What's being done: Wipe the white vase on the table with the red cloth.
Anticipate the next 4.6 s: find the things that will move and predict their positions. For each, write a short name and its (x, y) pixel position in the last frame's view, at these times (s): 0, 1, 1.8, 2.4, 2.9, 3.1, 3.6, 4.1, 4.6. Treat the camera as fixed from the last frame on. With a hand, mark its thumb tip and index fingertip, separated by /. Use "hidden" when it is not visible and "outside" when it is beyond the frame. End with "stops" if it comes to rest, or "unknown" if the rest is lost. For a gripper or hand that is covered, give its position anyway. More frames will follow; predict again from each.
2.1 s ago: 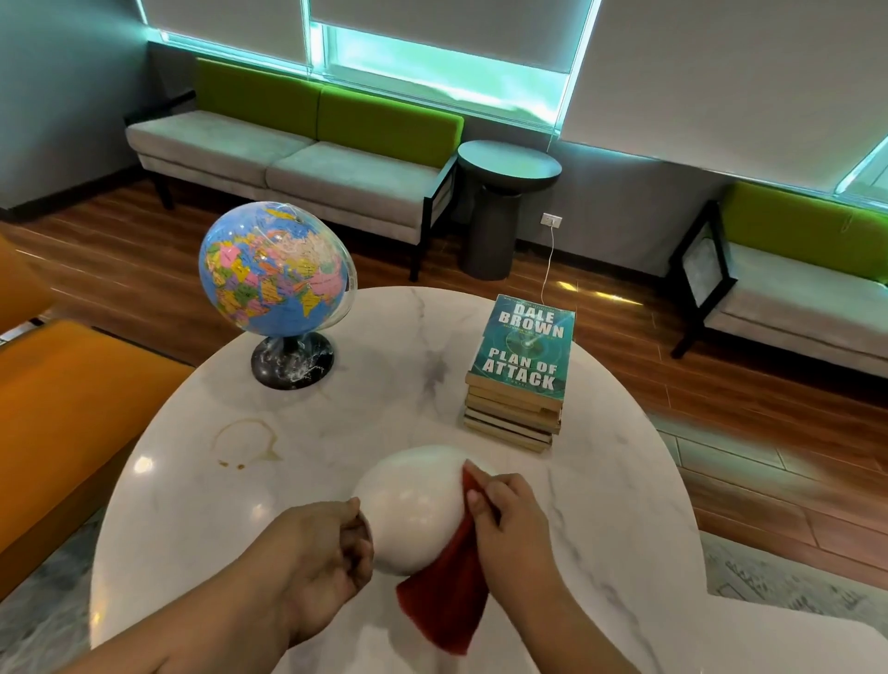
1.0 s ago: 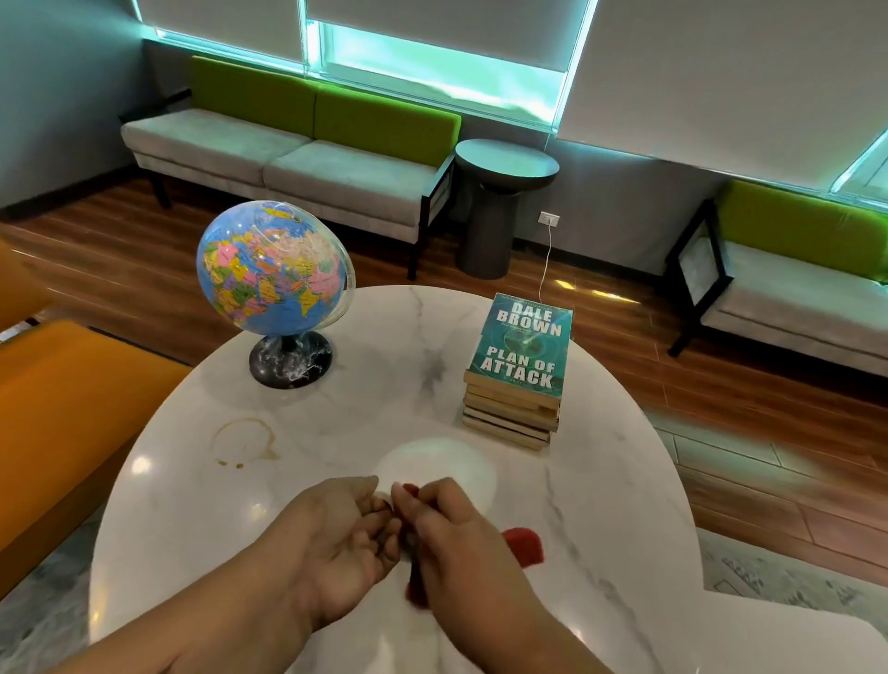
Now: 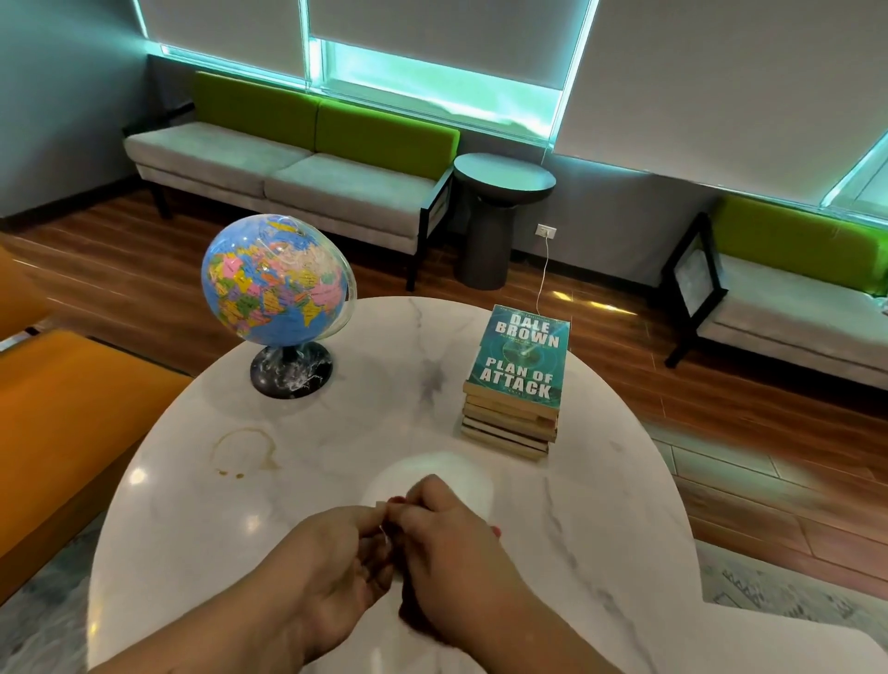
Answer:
white ceramic vase: (434, 481) (431, 508) (408, 522) (403, 520) (405, 508) (396, 511) stops
red cloth: (412, 605) (500, 560) (476, 580) (453, 580) (466, 580) (445, 573) (434, 582) (437, 586) (442, 583)
left hand: (389, 517)/(408, 522) (404, 537)/(410, 514) (337, 512)/(345, 522) (330, 513)/(338, 537) (331, 497)/(335, 529) (323, 505)/(322, 533) (328, 507)/(333, 532) (326, 523)/(339, 533) (325, 534)/(341, 544)
right hand: (391, 528)/(370, 501) (509, 487)/(499, 480) (492, 504)/(483, 499) (462, 517)/(449, 498) (482, 508)/(473, 487) (458, 510)/(448, 490) (447, 519)/(437, 485) (462, 512)/(466, 479) (465, 501)/(462, 473)

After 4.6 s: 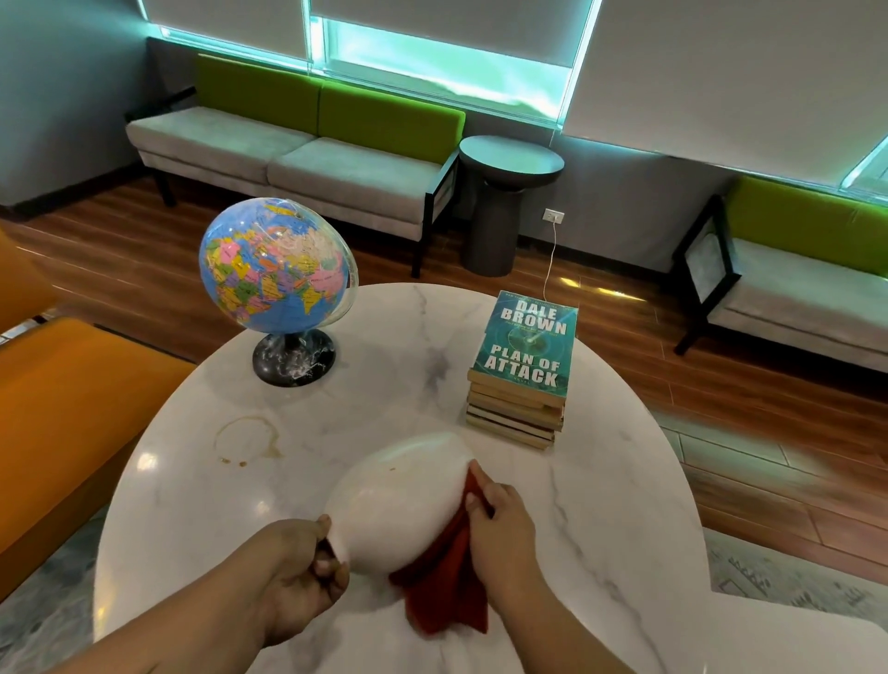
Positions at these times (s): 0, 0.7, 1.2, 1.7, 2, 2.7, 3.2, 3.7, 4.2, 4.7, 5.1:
white ceramic vase: (398, 503) (404, 511) (403, 519) (397, 518) (405, 517) (410, 505) (422, 491) (419, 494) (417, 491) (407, 501) (401, 494)
red cloth: (447, 573) (474, 555) (480, 561) (450, 573) (457, 570) (437, 585) (450, 560) (447, 568) (470, 607) (439, 463) (437, 473)
left hand: (328, 524)/(344, 534) (327, 518)/(333, 538) (317, 514)/(329, 533) (331, 511)/(343, 536) (341, 509)/(350, 528) (366, 501)/(380, 520) (381, 461)/(397, 502) (383, 458)/(414, 501) (342, 465)/(375, 506) (348, 472)/(372, 509) (351, 511)/(365, 512)
right hand: (470, 491)/(467, 462) (492, 472)/(484, 456) (499, 475)/(483, 462) (443, 485)/(429, 465) (475, 479)/(465, 462) (442, 480)/(422, 455) (460, 449)/(443, 430) (446, 458)/(428, 432) (455, 534)/(427, 520) (452, 447)/(440, 419) (434, 468)/(428, 449)

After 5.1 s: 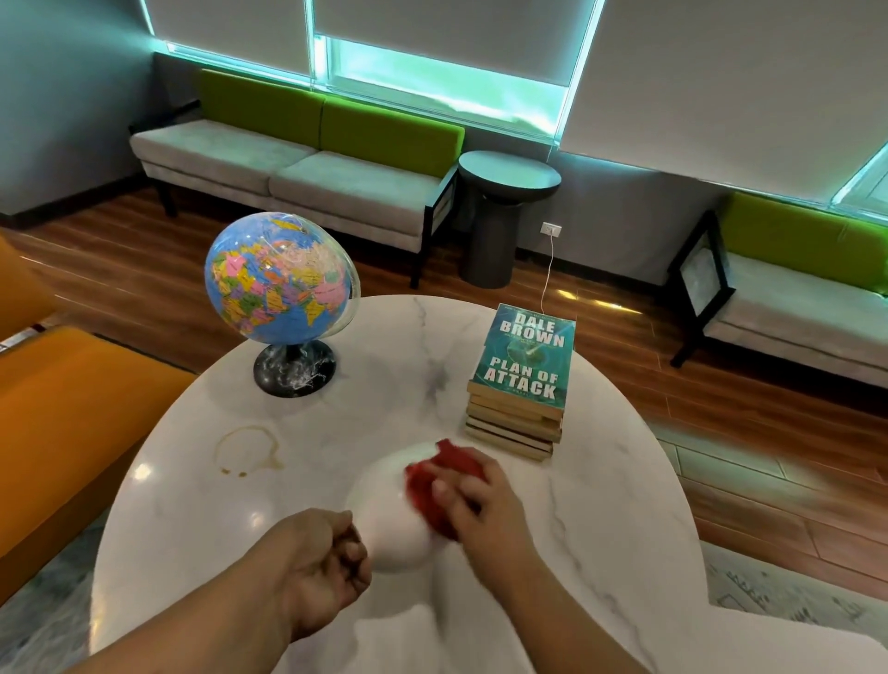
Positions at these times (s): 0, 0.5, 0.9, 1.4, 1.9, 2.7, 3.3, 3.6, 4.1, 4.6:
white ceramic vase: (402, 506) (406, 505) (406, 511) (435, 510) (438, 526) (439, 503) (419, 505) (412, 510) (420, 506) (424, 509)
red cloth: (438, 485) (452, 494) (424, 500) (427, 491) (446, 468) (433, 492) (463, 490) (456, 485) (468, 489) (489, 514)
left hand: (352, 523)/(367, 524) (347, 532)/(357, 522) (356, 530)/(366, 545) (379, 530)/(371, 547) (411, 532)/(382, 546) (384, 496)/(396, 517) (368, 505)/(383, 516) (377, 517)/(375, 534) (386, 512)/(383, 536) (390, 532)/(376, 583)
right hand: (435, 480)/(429, 461) (433, 512)/(433, 473) (393, 540)/(387, 499) (398, 527)/(387, 500) (428, 480)/(421, 464) (400, 552)/(388, 531) (441, 522)/(430, 493) (423, 517)/(410, 491) (443, 513)/(438, 482) (481, 505)/(484, 483)

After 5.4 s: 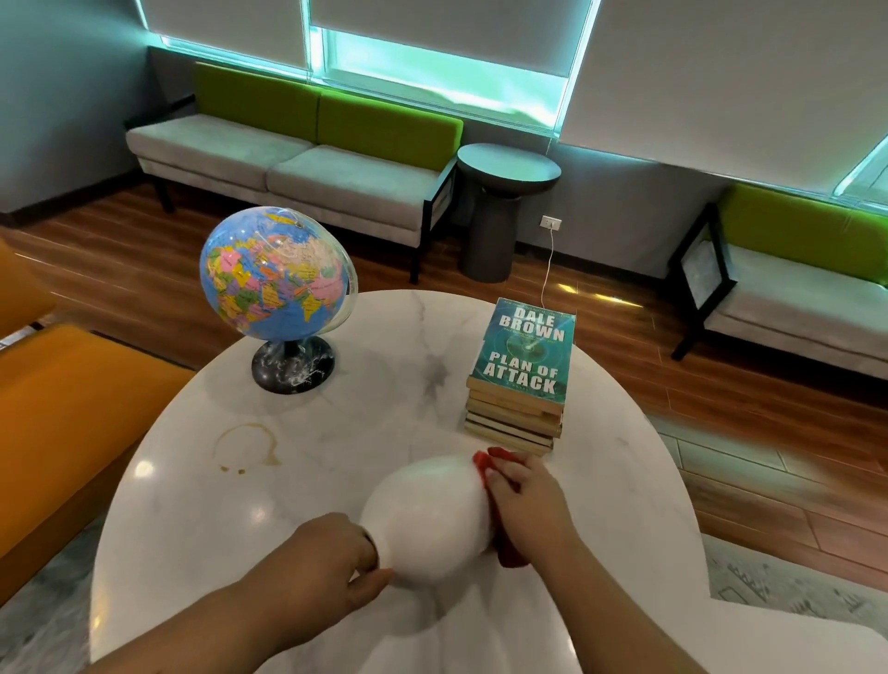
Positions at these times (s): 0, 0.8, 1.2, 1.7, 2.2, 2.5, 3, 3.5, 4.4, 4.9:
white ceramic vase: (427, 518) (434, 505) (432, 513) (439, 523) (416, 518) (414, 503) (405, 511) (400, 523) (403, 461) (418, 478)
red cloth: (498, 500) (498, 491) (475, 462) (506, 521) (483, 505) (478, 484) (480, 554) (459, 499) (496, 585) (465, 582)
left hand: (403, 561)/(383, 567) (396, 501)/(385, 528) (404, 519)/(377, 546) (407, 530)/(395, 536) (357, 538)/(354, 552) (363, 510)/(342, 549) (321, 494)/(326, 516) (329, 488)/(345, 514) (410, 389)/(397, 399) (442, 431)/(426, 436)
right hand: (484, 462)/(482, 448) (487, 478)/(485, 456) (459, 462)/(451, 445) (458, 450)/(455, 449) (468, 518)/(470, 486) (458, 493)/(457, 462) (492, 502)/(478, 503) (453, 504)/(435, 477) (512, 508)/(494, 496) (471, 511)/(458, 492)

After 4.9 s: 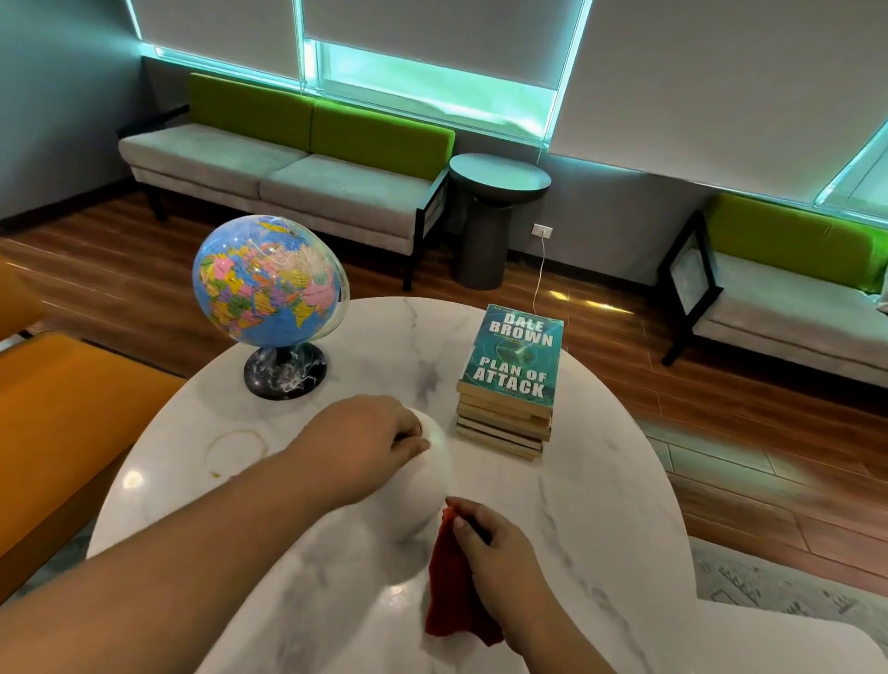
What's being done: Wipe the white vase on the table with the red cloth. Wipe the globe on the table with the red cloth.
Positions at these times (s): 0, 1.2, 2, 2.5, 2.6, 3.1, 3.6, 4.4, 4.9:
white ceramic vase: (408, 479) (378, 417) (389, 402) (411, 360) (414, 351) (430, 336) (423, 340) stops
red cloth: (455, 584) (477, 601) (480, 580) (492, 559) (492, 559) (498, 549) (500, 553) (483, 592) (445, 517)
desk globe on black base: (269, 283) (269, 283) (269, 283) (269, 283) (269, 283) (269, 283) (275, 282) (297, 360) (295, 503)
left hand: (432, 434)/(415, 439) (356, 347)/(336, 354) (379, 428)/(386, 362) (406, 378)/(407, 322) (411, 367)/(413, 314) (430, 348)/(427, 296) (324, 222)/(319, 208) (290, 329)/(286, 328) (249, 500)/(267, 475)
right hand: (461, 514)/(448, 495) (483, 528)/(470, 513) (480, 502)/(470, 488) (491, 503)/(488, 498) (490, 505)/(490, 497) (492, 497)/(493, 491) (494, 504)/(495, 494) (465, 536)/(448, 508) (438, 452)/(441, 428)

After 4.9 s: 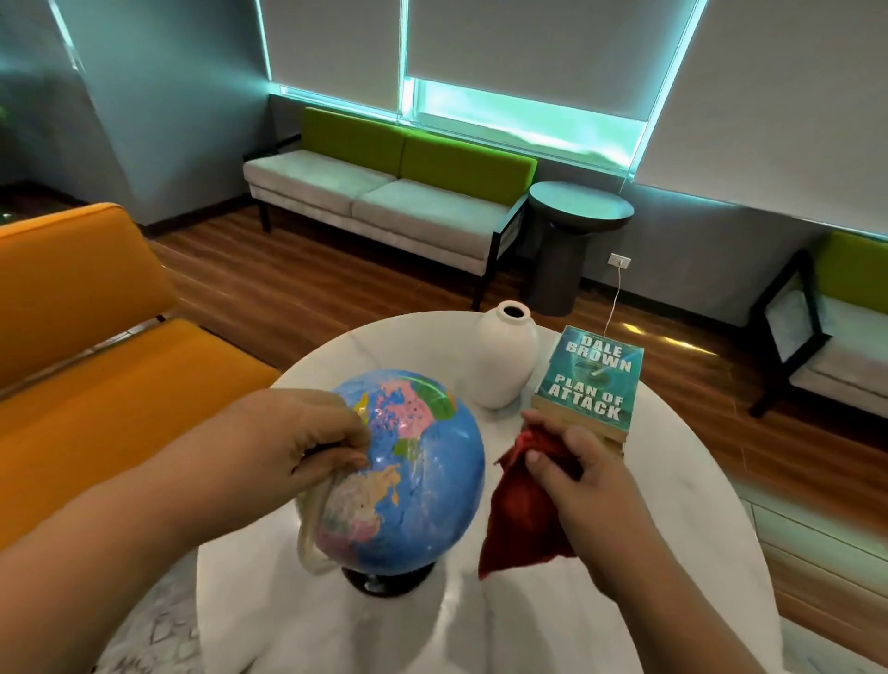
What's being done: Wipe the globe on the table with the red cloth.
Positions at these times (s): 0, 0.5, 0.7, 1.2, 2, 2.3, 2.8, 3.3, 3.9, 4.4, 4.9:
red cloth: (524, 506) (408, 510) (438, 517) (493, 517) (484, 490) (476, 509) (489, 502) (464, 491) (414, 439) (466, 511) (446, 509)
left hand: (374, 452)/(383, 439) (369, 444)/(357, 444) (377, 455)/(367, 454) (372, 458)/(361, 459) (374, 455)/(361, 457) (372, 458)/(363, 458) (363, 456)/(355, 455) (366, 454)/(360, 454) (368, 466)/(363, 453) (357, 452)/(357, 446) (363, 455)/(360, 447)
right hand: (521, 447)/(528, 423) (390, 473)/(374, 426) (428, 459)/(414, 425) (476, 447)/(460, 427) (443, 397)/(417, 373) (422, 418)/(388, 401) (457, 398)/(428, 382) (422, 410)/(390, 392) (415, 425)/(387, 398) (440, 413)/(416, 388) (418, 429)/(388, 406)

